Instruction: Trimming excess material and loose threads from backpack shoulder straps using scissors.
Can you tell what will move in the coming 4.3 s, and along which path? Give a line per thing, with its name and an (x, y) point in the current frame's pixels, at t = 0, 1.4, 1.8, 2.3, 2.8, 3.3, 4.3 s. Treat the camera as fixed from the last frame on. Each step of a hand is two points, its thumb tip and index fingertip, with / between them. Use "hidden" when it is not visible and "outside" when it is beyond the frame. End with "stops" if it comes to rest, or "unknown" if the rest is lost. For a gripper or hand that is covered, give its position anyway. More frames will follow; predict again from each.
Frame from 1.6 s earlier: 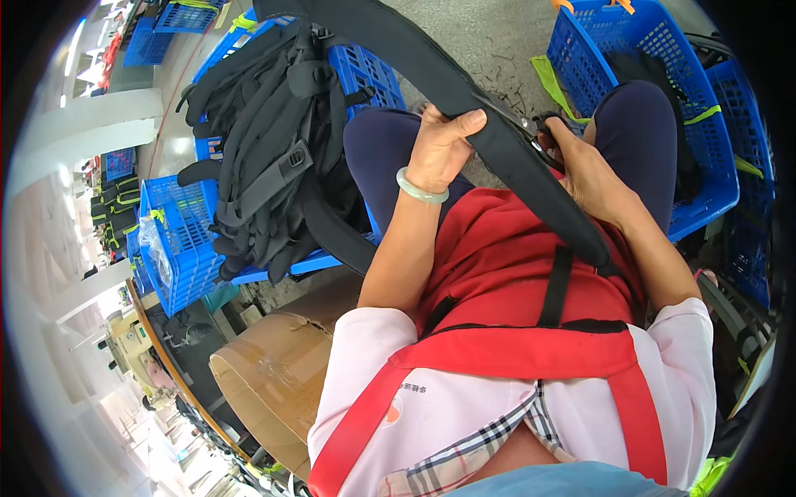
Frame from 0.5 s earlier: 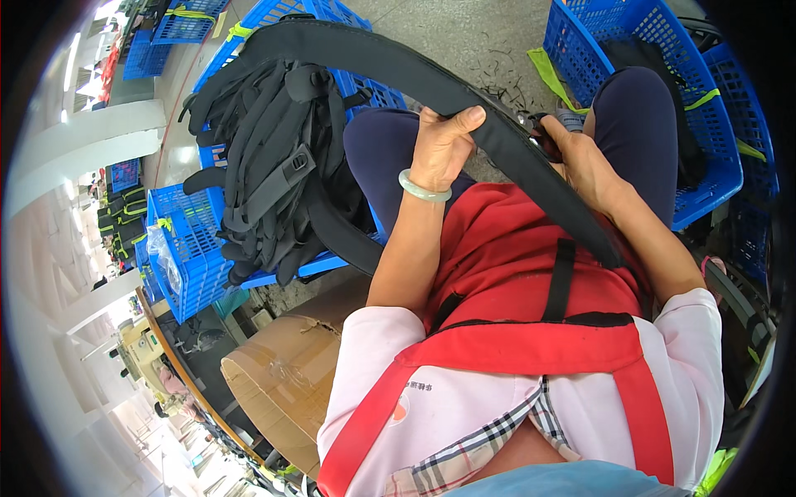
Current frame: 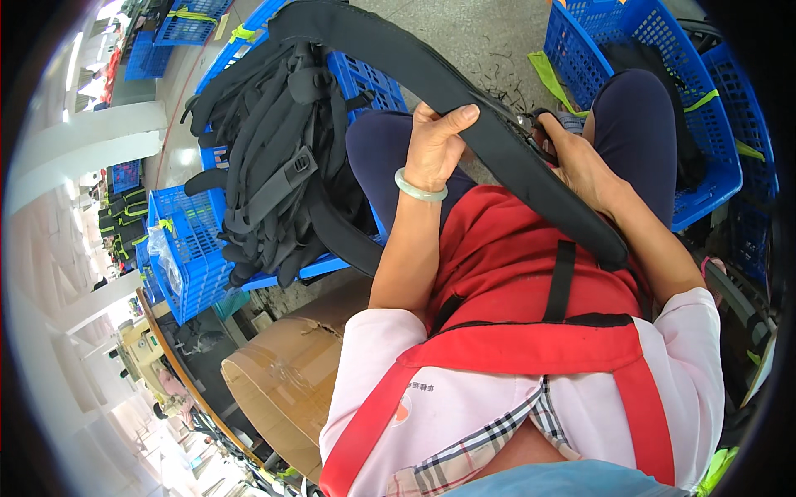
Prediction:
black padded shoulder strap: (463, 102) (469, 119) (463, 120) (460, 121) (462, 124) (462, 125) (455, 129)
black-handled scissors: (526, 125) (516, 118) (510, 112) (501, 107) (492, 99) (487, 97) (470, 91)
left hand: (474, 111)/(463, 97) (444, 95)/(441, 77) (445, 96)/(437, 81) (448, 97)/(434, 87) (420, 86)/(413, 72) (424, 87)/(414, 76) (383, 71)/(375, 65)
right hand: (530, 165)/(540, 135) (523, 151)/(530, 130) (521, 151)/(521, 118) (515, 138)/(514, 111) (503, 133)/(506, 103) (498, 123)/(502, 104) (480, 110)/(485, 94)

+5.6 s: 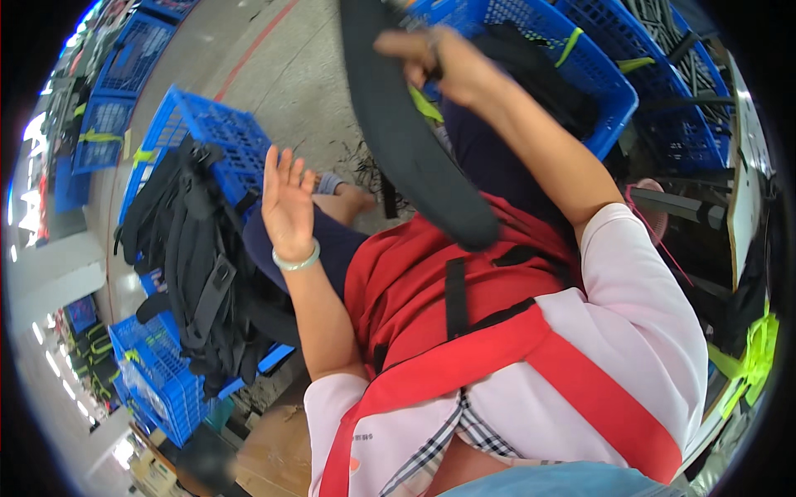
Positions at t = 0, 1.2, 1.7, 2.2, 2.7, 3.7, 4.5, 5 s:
black-handled scissors: (429, 50) (464, 30) (372, 189) (398, 175) (399, 176) (359, 145) (366, 142) (388, 171)
black padded shoulder strap: (259, 311) (268, 298) (256, 315) (272, 299) (282, 289) (267, 178) (243, 182) (251, 181)
left hand: (269, 174)/(274, 148) (271, 296)/(244, 302) (385, 272)/(346, 238) (226, 327)/(193, 319) (280, 294)/(273, 271) (290, 168)/(292, 153) (317, 182)/(307, 172) (325, 193)/(315, 181)
right hand: (393, 48)/(387, 58) (469, 46)/(469, 31) (392, 214)/(385, 211) (396, 194)/(404, 193) (395, 192)/(404, 190) (354, 191)/(363, 179) (373, 177)/(382, 159) (411, 213)/(411, 171)

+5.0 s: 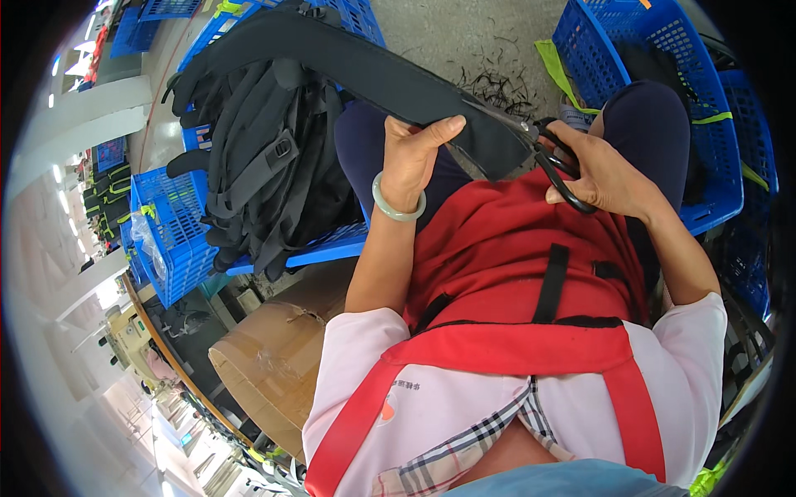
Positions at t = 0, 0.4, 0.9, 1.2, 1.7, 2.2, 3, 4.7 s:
black-handled scissors: (536, 139) (525, 142) (528, 140) (509, 136) (514, 134) (506, 133) (512, 132) (514, 140)
black padded shoulder strap: (376, 75) (371, 73) (374, 67) (371, 66) (372, 66) (378, 62) (385, 61) (386, 71)
left hand: (458, 125)/(454, 108) (457, 128)/(454, 110) (436, 104)/(434, 89) (451, 115)/(447, 104) (454, 116)/(450, 106) (439, 110)/(436, 99) (454, 112)/(449, 98) (442, 115)/(437, 98)
right hand: (543, 197)/(554, 150) (528, 191)/(541, 149) (522, 178)/(537, 149) (507, 189)/(528, 145) (510, 181)/(530, 147) (508, 197)/(522, 142) (509, 184)/(523, 135) (508, 178)/(524, 150)

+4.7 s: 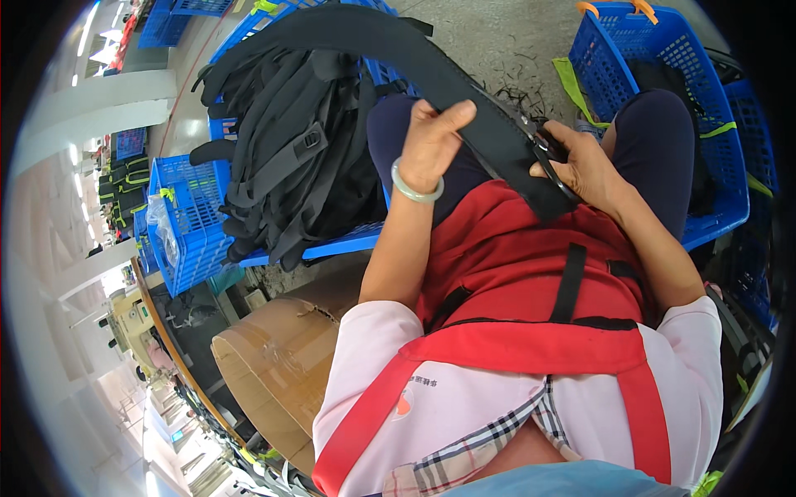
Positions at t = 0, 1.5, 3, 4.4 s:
black padded shoulder strap: (423, 65) (437, 76) (441, 89) (452, 93)
right hand: (529, 169)/(543, 146) (534, 190)/(545, 147) (531, 168)/(550, 151) (519, 160)/(541, 141)

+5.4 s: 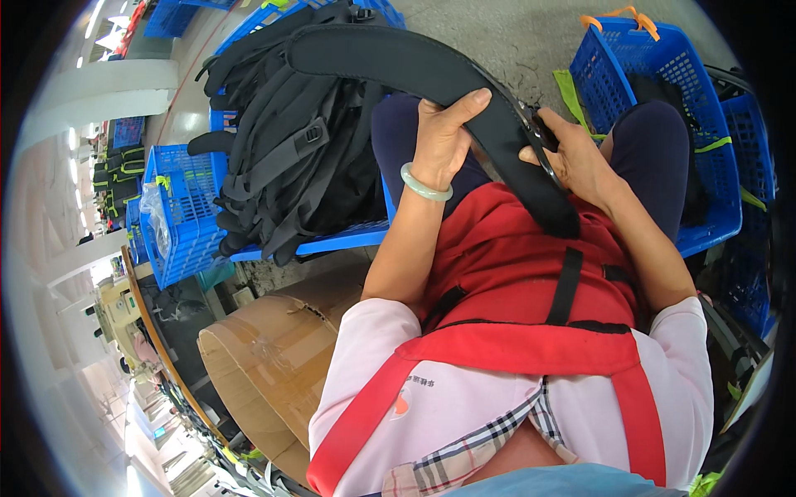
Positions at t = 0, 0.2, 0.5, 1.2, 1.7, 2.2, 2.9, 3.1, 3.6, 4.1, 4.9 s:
black-handled scissors: (530, 124) (529, 120) (530, 123) (540, 109) (547, 106) (555, 73) (538, 132) (561, 143) (557, 138) (567, 135) (574, 145)
black padded shoulder strap: (460, 84) (461, 79) (463, 82) (470, 70) (469, 59) (482, 36) (476, 98) (488, 118) (510, 132) (509, 129) (526, 144)
left hand: (482, 94)/(475, 84) (481, 91)/(474, 80) (484, 95)/(476, 82) (483, 77)/(471, 59) (490, 70)/(478, 53) (512, 53)/(498, 33) (431, 55)/(422, 45) (462, 66)/(465, 57) (489, 80)/(488, 71) (486, 75)/(484, 69) (513, 90)/(511, 82)
right hand: (518, 157)/(533, 132) (517, 157)/(535, 123) (519, 161)/(538, 136) (529, 156)/(546, 114) (538, 151)/(553, 116) (544, 106)/(562, 85) (522, 157)/(540, 150) (547, 175)/(560, 153) (540, 192)/(558, 144) (548, 184)/(567, 147) (558, 191)/(570, 155)

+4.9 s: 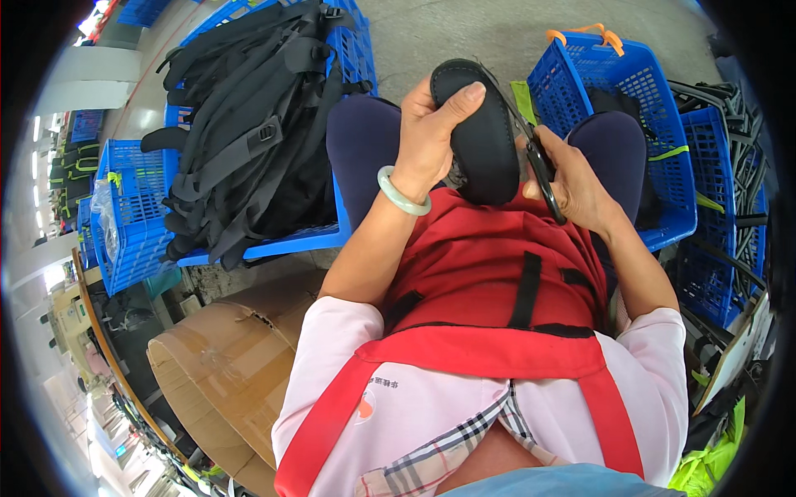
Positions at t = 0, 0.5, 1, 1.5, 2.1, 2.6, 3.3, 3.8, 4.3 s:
black-handled scissors: (532, 147) (532, 135) (529, 143) (541, 144) (576, 149) (598, 161) (624, 173) (631, 169) (603, 108)
black padded shoulder strap: (485, 143) (479, 138) (479, 139) (488, 148) (507, 167) (521, 181) (538, 207) (543, 219) (514, 173)
left hand: (476, 91)/(475, 82) (458, 78)/(460, 73) (462, 84)/(463, 80) (478, 94)/(481, 90) (527, 133)/(527, 126) (544, 153)/(542, 145) (572, 195)/(575, 180) (578, 211)/(582, 194) (535, 147)/(536, 138)
right hand: (516, 190)/(527, 157) (518, 178)/(519, 143) (515, 187)/(519, 153) (533, 187)/(536, 165) (573, 193)/(588, 178) (595, 208)/(614, 178) (628, 223)/(652, 183) (648, 213)/(663, 161) (613, 148)/(621, 121)

